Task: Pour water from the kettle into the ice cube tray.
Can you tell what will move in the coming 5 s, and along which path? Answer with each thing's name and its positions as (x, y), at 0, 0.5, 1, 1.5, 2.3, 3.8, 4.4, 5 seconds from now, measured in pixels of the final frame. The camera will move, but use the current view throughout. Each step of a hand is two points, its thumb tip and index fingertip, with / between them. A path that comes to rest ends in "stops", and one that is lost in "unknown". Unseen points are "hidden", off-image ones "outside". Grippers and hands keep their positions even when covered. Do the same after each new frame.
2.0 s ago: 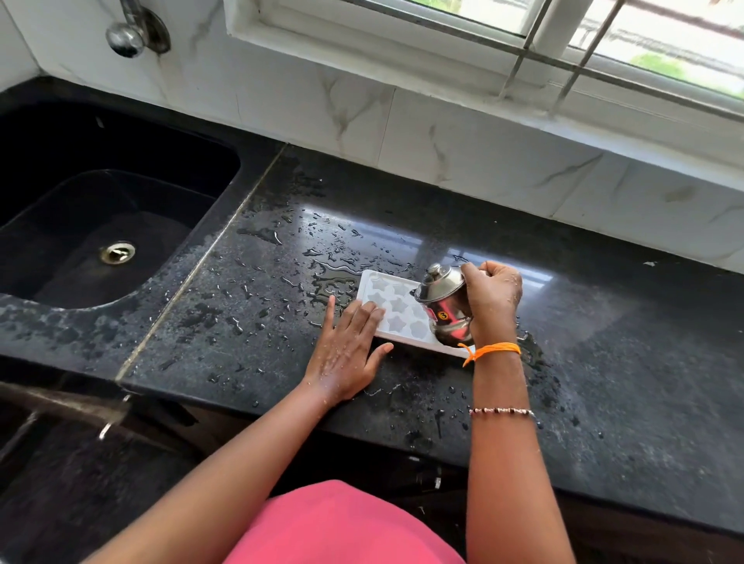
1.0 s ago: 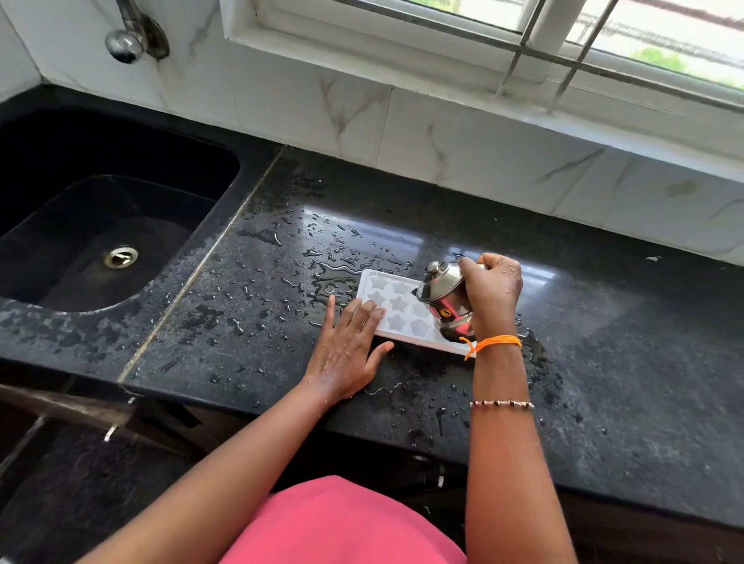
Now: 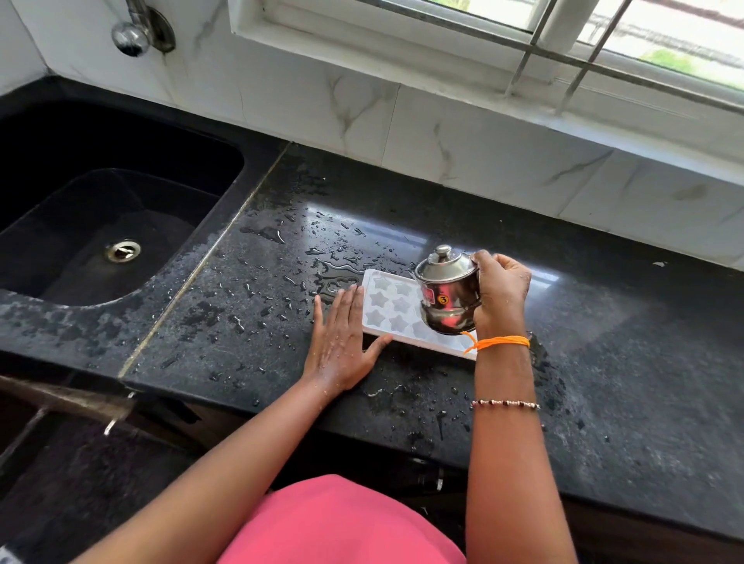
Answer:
small steel kettle: (448, 292) (428, 291) (427, 292) (430, 291) (440, 297) (428, 310) (436, 309) (450, 319)
left hand: (388, 333)/(356, 284) (393, 336)/(356, 285) (393, 336)/(356, 286) (393, 336)/(356, 286) (392, 336)/(357, 286) (393, 335)/(356, 286) (393, 335)/(357, 285) (394, 343)/(379, 305)
right hand: (471, 258)/(485, 271) (441, 251)/(453, 267) (439, 253)/(451, 265) (446, 252)/(459, 264) (460, 261)/(472, 270) (433, 272)/(450, 285) (449, 270)/(458, 275) (463, 282)/(477, 291)

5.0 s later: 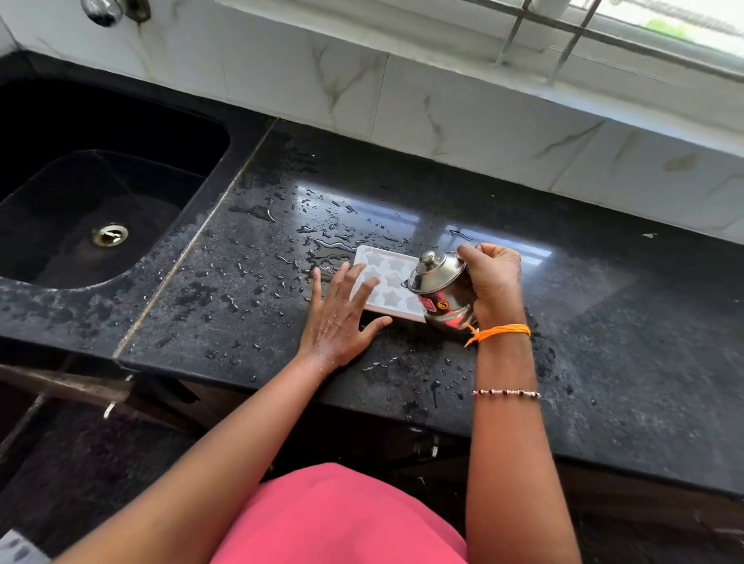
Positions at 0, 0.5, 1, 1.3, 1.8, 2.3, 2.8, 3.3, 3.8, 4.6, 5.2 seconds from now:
small steel kettle: (443, 291) (444, 295) (443, 295) (445, 293) (463, 295) (466, 301) (469, 302) (469, 302) (474, 301) (488, 305) (493, 309)
left hand: (388, 317)/(372, 280) (388, 318)/(375, 291) (388, 318)/(375, 291) (389, 320)/(375, 293) (392, 324)/(387, 303) (392, 326)/(396, 312) (392, 326)/(394, 313) (393, 326)/(395, 312) (392, 327)/(394, 312) (421, 355)/(428, 321) (420, 356)/(424, 326)
right hand: (455, 254)/(468, 262) (452, 258)/(467, 266) (452, 259)/(466, 269) (454, 257)/(469, 266) (487, 259)/(490, 265) (476, 265)/(486, 282) (479, 264)/(495, 281) (480, 264)/(495, 279) (489, 264)/(500, 280) (508, 268)/(517, 286) (511, 272)/(526, 290)

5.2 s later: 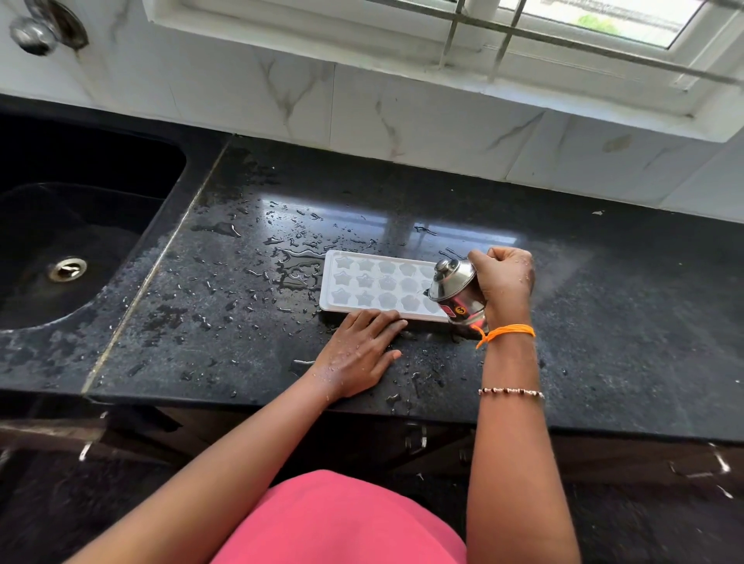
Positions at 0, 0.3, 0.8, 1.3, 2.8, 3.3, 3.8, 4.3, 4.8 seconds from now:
small steel kettle: (459, 295) (460, 296) (465, 296) (480, 295) (482, 304) (492, 304) (503, 309) stops
left hand: (398, 350)/(398, 321) (397, 350)/(398, 322) (397, 350)/(398, 324) (416, 361)/(419, 322) (418, 362)/(420, 329) (421, 364)/(422, 330) (442, 368)/(448, 330) (442, 370)/(447, 334) (442, 370)/(446, 337)
right hand: (472, 259)/(486, 274) (473, 259)/(487, 275) (476, 257)/(492, 275) (504, 258)/(514, 268) (498, 269)/(510, 282) (512, 269)/(530, 281) (528, 277)/(543, 289) (521, 278)/(534, 290) (521, 278)/(535, 290)

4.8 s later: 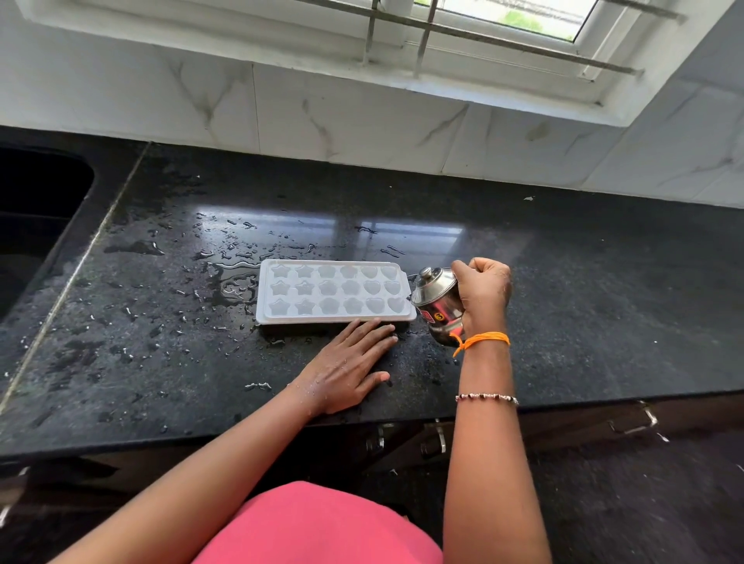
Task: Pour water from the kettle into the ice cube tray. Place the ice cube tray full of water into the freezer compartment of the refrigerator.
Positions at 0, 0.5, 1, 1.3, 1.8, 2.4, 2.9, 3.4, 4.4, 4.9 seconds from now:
small steel kettle: (441, 303) (443, 302) (446, 302) (453, 288) (447, 279) (443, 285) (443, 285) (443, 285) (443, 285) hidden
white ice cube tray: (335, 292) (335, 292) (335, 292) (335, 292) (335, 292) (335, 292) (338, 291) (332, 295) (162, 473) outside
left hand: (389, 370)/(392, 336) (388, 370)/(391, 337) (389, 370)/(391, 339) (388, 370)/(391, 338) (388, 369)/(392, 337) (378, 345)/(383, 312) (252, 312)/(253, 294) (256, 330)/(257, 310) outside outside
right hand: (455, 270)/(466, 281) (458, 267)/(467, 279) (462, 265)/(473, 278) (483, 262)/(492, 271) (475, 276)/(466, 289) (468, 311)/(465, 311) (411, 315)/(410, 310) (404, 318)/(406, 308) (281, 387)/(277, 374) outside/(241, 556)

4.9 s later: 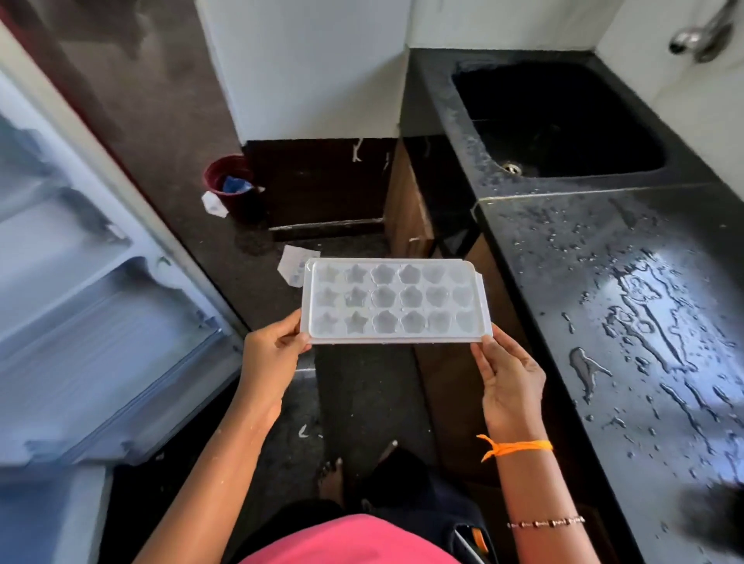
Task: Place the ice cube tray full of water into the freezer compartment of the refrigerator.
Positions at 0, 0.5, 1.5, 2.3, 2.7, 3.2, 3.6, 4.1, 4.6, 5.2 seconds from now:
white ice cube tray: (394, 301) (290, 341) outside outside outside hidden hidden hidden hidden hidden
left hand: (306, 337)/(306, 304) (216, 426)/(198, 393) outside outside unknown
right hand: (483, 337)/(489, 325) (390, 333)/(386, 321) (32, 528)/(4, 533) outside outside outside outside outside outside outside

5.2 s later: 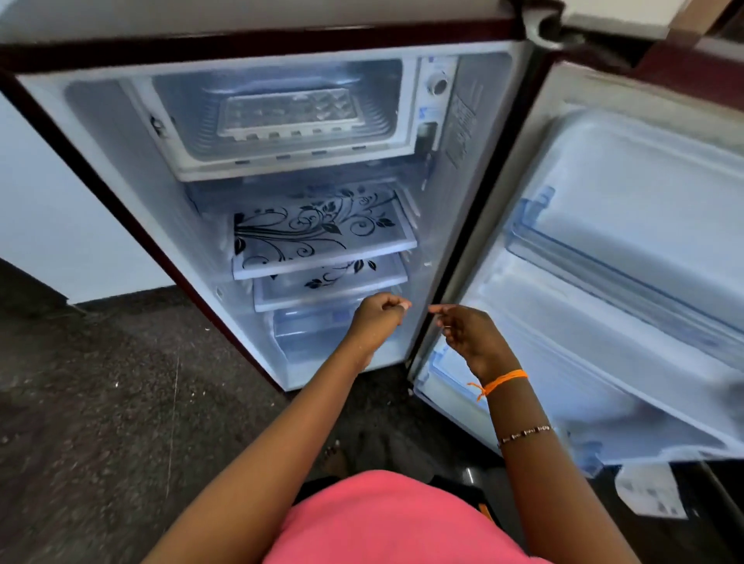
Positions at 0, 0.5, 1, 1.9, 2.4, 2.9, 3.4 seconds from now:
maroon refrigerator door: (610, 273) (610, 273) (575, 275) (584, 318) (441, 309) (390, 259) (357, 215)
left hand: (404, 304)/(409, 310) (609, 461)/(619, 458) (736, 544)/outside outside outside outside/(260, 540) (190, 435)/(185, 408)
right hand: (446, 314)/(428, 312) (658, 478)/(654, 477) outside outside outside (295, 552)/(318, 504) (190, 389)/(220, 345)

